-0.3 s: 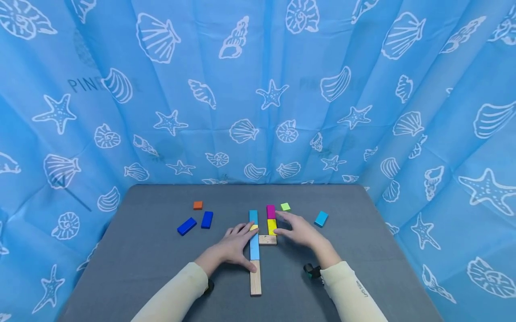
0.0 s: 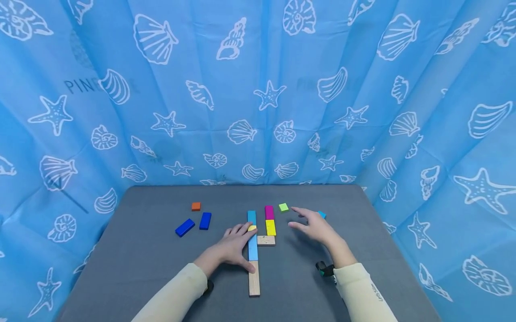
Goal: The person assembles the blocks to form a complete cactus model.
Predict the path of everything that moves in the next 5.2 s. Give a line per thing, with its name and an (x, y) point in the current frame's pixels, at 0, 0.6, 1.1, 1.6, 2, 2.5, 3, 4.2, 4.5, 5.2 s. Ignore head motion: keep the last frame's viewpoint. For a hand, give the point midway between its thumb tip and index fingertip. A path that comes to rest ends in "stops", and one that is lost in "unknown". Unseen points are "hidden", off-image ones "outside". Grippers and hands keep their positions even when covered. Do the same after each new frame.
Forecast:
teal rectangular block: (322, 215) (322, 215) (319, 218) (317, 218) (309, 210) (297, 206) (284, 203) (257, 201) (254, 202) (250, 203)
right hand: (295, 217) (321, 213) (324, 217) (322, 218) (314, 210) (302, 206) (289, 203) (261, 200) (258, 201) (255, 200)

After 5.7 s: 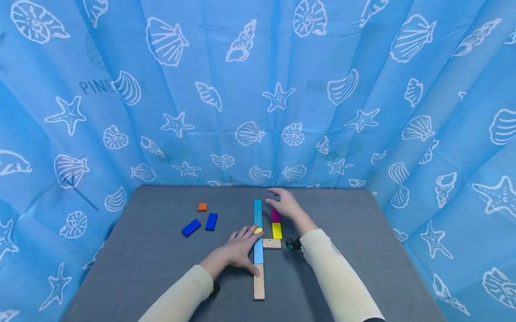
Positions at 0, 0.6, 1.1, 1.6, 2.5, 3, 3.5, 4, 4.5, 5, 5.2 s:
light green square block: (291, 210) (291, 210) (291, 210) (290, 211) (280, 198) (269, 194) (259, 193) stops
right hand: (272, 195) (284, 201) (295, 207) (294, 210) (283, 198) (272, 195) (263, 193) (262, 194) (261, 196) (261, 186) (265, 181)

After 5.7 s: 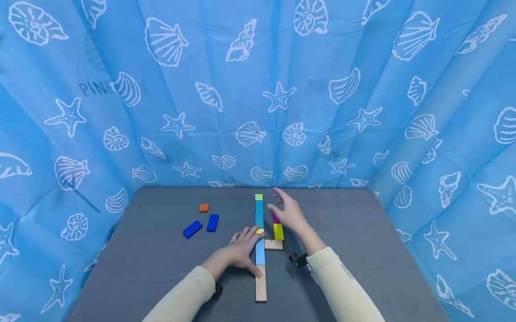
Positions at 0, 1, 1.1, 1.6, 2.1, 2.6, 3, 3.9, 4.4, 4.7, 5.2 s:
dark blue rectangular block: (213, 223) (213, 223) (213, 223) (213, 223) (213, 223) (215, 220) (220, 222) (245, 229) stops
right hand: (276, 196) (279, 230) stops

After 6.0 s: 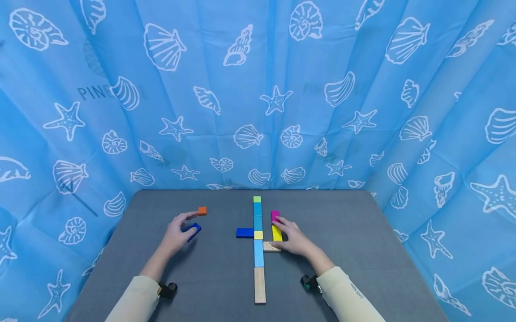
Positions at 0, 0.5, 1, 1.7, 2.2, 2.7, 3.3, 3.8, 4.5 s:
dark blue rectangular block: (193, 231) (193, 231) (192, 233) (199, 230) (213, 224) (232, 219) (239, 219) stops
left hand: (201, 220) (192, 231) (196, 233) (206, 230) (220, 224) (237, 218) (244, 218) stops

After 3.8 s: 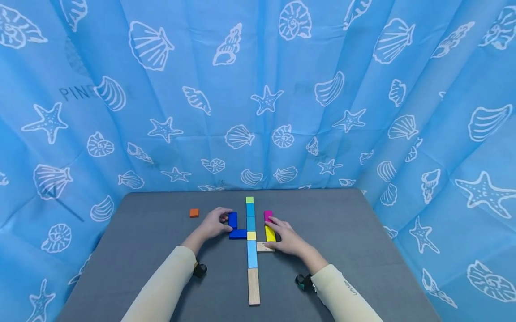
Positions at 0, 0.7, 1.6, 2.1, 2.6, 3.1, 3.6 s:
left hand: (238, 219) (235, 220) (203, 211) stops

